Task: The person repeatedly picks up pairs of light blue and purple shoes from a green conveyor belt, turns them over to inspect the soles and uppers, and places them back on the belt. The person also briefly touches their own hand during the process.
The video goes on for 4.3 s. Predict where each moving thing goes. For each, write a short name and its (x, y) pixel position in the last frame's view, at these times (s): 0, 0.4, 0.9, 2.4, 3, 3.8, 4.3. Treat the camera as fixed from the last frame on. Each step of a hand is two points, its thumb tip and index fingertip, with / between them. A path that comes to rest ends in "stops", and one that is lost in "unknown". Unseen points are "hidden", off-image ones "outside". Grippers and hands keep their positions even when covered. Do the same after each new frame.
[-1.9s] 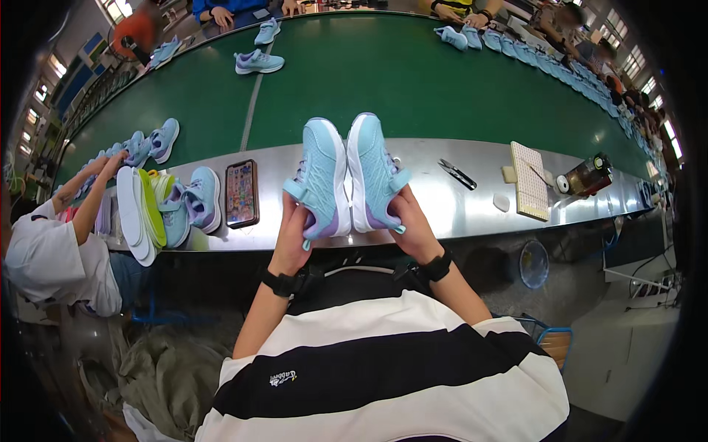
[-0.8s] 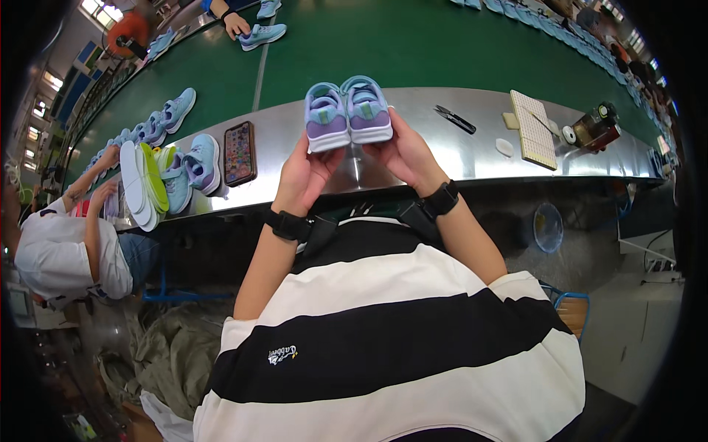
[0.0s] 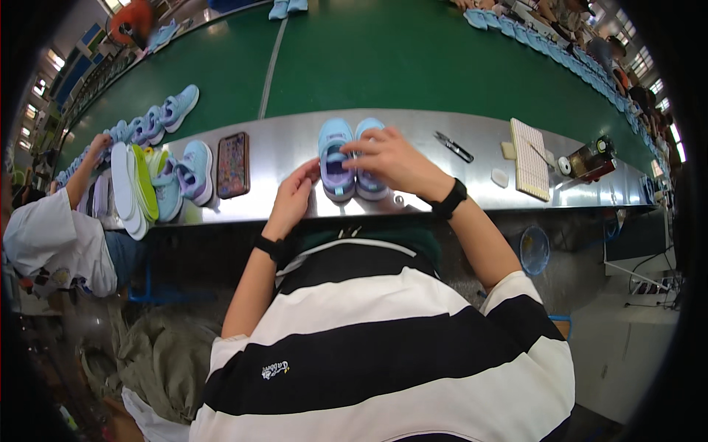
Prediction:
light blue and purple shoe: (336, 159) (392, 86) (431, 0) stops
light blue and purple shoe: (372, 158) (383, 143) (445, 2) stops
light blue and purple shoe: hidden hidden hidden (320, 193) (325, 176) (322, 183) (317, 148)
light blue and purple shoe: hidden hidden hidden (368, 163) (369, 159) (373, 167) (358, 129)
left hand: (310, 180)/(318, 160) (299, 184)/(304, 176) (301, 185)/(306, 180) (318, 182)/(302, 161) (304, 178)/(306, 163) (297, 163)/(295, 150) (288, 138)/(309, 134)
right hand: (371, 170)/(354, 164) (401, 125)/(409, 117) outside (367, 165)/(384, 133) (377, 162)/(367, 146) (383, 153)/(388, 131) (379, 119)/(355, 118)

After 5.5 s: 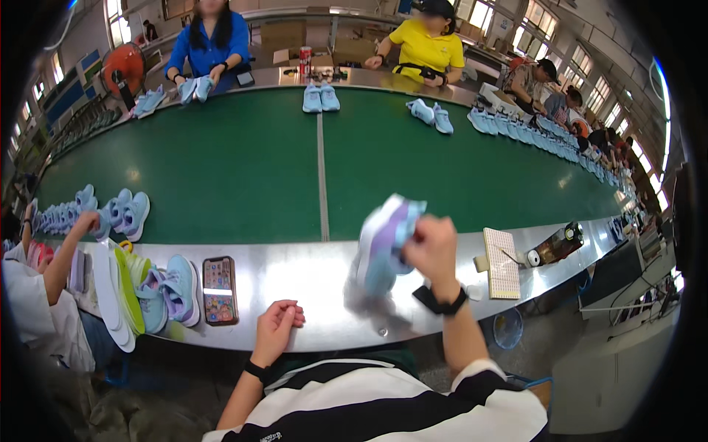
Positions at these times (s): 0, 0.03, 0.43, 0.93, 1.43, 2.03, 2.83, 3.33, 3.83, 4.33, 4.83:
light blue and purple shoe: (384, 230) (384, 208) (397, 97) stops
light blue and purple shoe: (387, 260) (392, 236) (418, 119) stops
light blue and purple shoe: hidden hidden hidden hidden hidden (160, 226) (138, 205) (159, 204) (330, 303) (322, 290) (302, 286)
light blue and purple shoe: hidden hidden hidden hidden hidden (177, 230) (159, 214) (177, 194) (367, 301) (364, 288) (354, 282)
left hand: (288, 307)/(293, 302) (290, 308)/(295, 303) (293, 310)/(296, 306) (299, 323)/(296, 309) (281, 315)/(274, 286) (271, 276)/(277, 238) (156, 235)/(144, 218) (183, 209)/(170, 198) (315, 321)/(293, 299) (308, 314)/(305, 288) (304, 320)/(300, 294)
right hand: (402, 231)/(409, 228) (405, 202)/(412, 202) (401, 88)/(407, 82) (302, 237)/(296, 234) (305, 238)/(301, 235) (309, 237)/(304, 234) (314, 243)/(310, 241) (311, 240)/(308, 234) (359, 308)/(367, 271) (372, 305)/(366, 286) (364, 317)/(363, 281)

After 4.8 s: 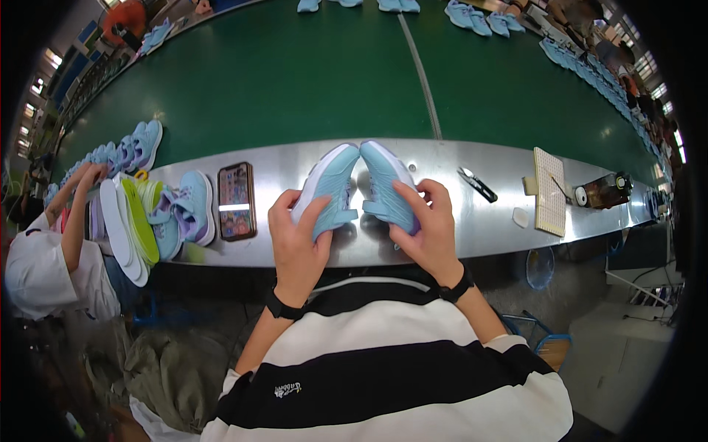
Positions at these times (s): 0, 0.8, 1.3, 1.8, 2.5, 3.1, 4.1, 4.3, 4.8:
light blue and purple shoe: (326, 190) (329, 172) (343, 193) (361, 173) (484, 30) stops
light blue and purple shoe: (388, 186) (375, 172) (380, 189) (372, 213) (467, 28) stops
left hand: (329, 230)/(324, 199) (294, 182)/(321, 176) (317, 216)/(318, 195) (306, 220)/(308, 208) (316, 225)/(318, 219) (325, 225)/(326, 220) (357, 132)/(362, 129) (354, 135)/(358, 131) (342, 129)/(348, 127)
right hand: (398, 229)/(400, 185) (405, 166)/(373, 165) (406, 202)/(397, 180) (376, 197)/(377, 190) outside (346, 153)/(340, 151) (361, 135)/(354, 131) (358, 135)/(350, 129) (346, 135)/(341, 131)

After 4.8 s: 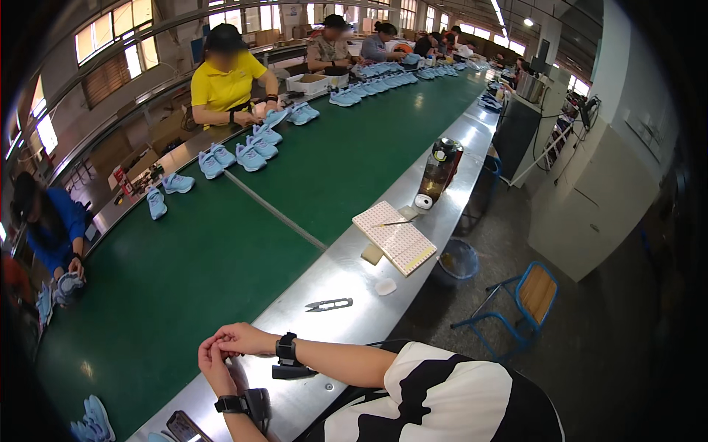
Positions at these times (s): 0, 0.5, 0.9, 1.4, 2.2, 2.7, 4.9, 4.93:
light blue and purple shoe: hidden hidden hidden hidden (97, 421) (100, 411) (246, 409) (247, 408)
light blue and purple shoe: hidden hidden hidden hidden (104, 413) (112, 404) (272, 374) (273, 372)
left hand: (212, 342)/(215, 338) (211, 344)/(215, 337) (213, 343)/(216, 338) (223, 343)/(223, 335) (119, 349)/(114, 344) (128, 426)/(111, 419) (243, 415)/(224, 401) (241, 414)/(226, 400)
right hand: (218, 345)/(214, 343) (216, 345)/(214, 345) (218, 346)/(214, 345) (224, 343)/(222, 341) (231, 336)/(227, 333) (235, 336)/(230, 333) (282, 371)/(272, 345) (280, 364)/(273, 344)

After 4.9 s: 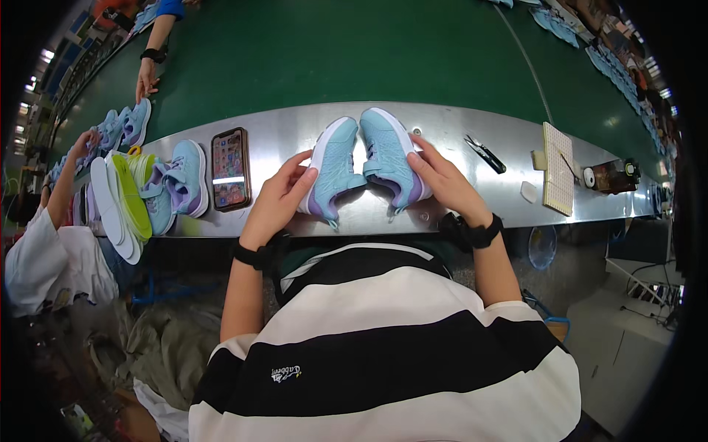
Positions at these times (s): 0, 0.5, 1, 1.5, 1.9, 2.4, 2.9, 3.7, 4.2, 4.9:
light blue and purple shoe: (331, 170) (338, 140) (344, 164) (350, 166) (350, 166) (355, 165) (357, 164) (347, 160) (350, 131) outside
light blue and purple shoe: (391, 159) (389, 132) (400, 160) (400, 160) (400, 160) (400, 160) (400, 160) (388, 154) (380, 172) outside
black thread snips: (486, 155) (486, 155) (486, 155) (491, 153) (447, 143) (355, 133) (359, 129) (459, 144) stops
left hand: (315, 173)/(307, 151) (304, 146)/(328, 135) (321, 170)/(319, 153) (335, 157)/(338, 162) (320, 141)/(330, 151) (315, 137)/(330, 148) (314, 136)/(326, 147) (303, 173)/(300, 158) (305, 182)/(305, 177) (310, 184)/(311, 181)
right hand: (408, 158)/(408, 138) (421, 132)/(388, 127) (427, 157)/(433, 135) (496, 151)/(504, 155) (407, 115)/(400, 97) (355, 140)/(359, 131) (358, 134)/(362, 127) (381, 182)/(361, 183) (376, 159)/(380, 155) outside

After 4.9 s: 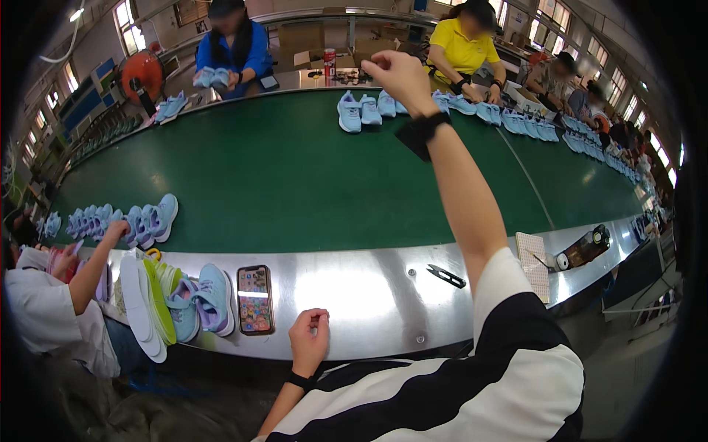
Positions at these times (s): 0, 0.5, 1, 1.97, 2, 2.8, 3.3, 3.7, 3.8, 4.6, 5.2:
light blue and purple shoe: (147, 223) (147, 223) (147, 223) (334, 287) (355, 297) (373, 299) (367, 312) (359, 311) (361, 307) (369, 304) (357, 188)
light blue and purple shoe: (164, 218) (164, 218) (173, 209) (365, 271) (388, 286) (406, 289) (396, 298) (401, 298) (397, 290) (389, 287) (394, 182)
black thread snips: (447, 276) (450, 269) (473, 257) (473, 257) (473, 257) (473, 257) (473, 257) (473, 257) (473, 257) (473, 257) hidden
left hand: (323, 316)/(324, 313) (327, 308)/(325, 301) (194, 211)/(185, 205) (332, 299)/(320, 275) (350, 318)/(338, 290) (343, 317)/(343, 293) (355, 335)/(349, 301) (328, 304)/(333, 293) (324, 299)/(341, 294) (334, 315)/(335, 299) (321, 322)/(323, 319)
right hand: (365, 66)/(375, 63) (455, 277)/(451, 264) (418, 331)/(419, 297) (408, 316)/(416, 286) (407, 316)/(416, 285) (410, 313)/(403, 289) (405, 325)/(408, 287) (420, 286)/(399, 280) (421, 279)/(392, 280) (388, 308)/(373, 303) (378, 165)/(389, 165)

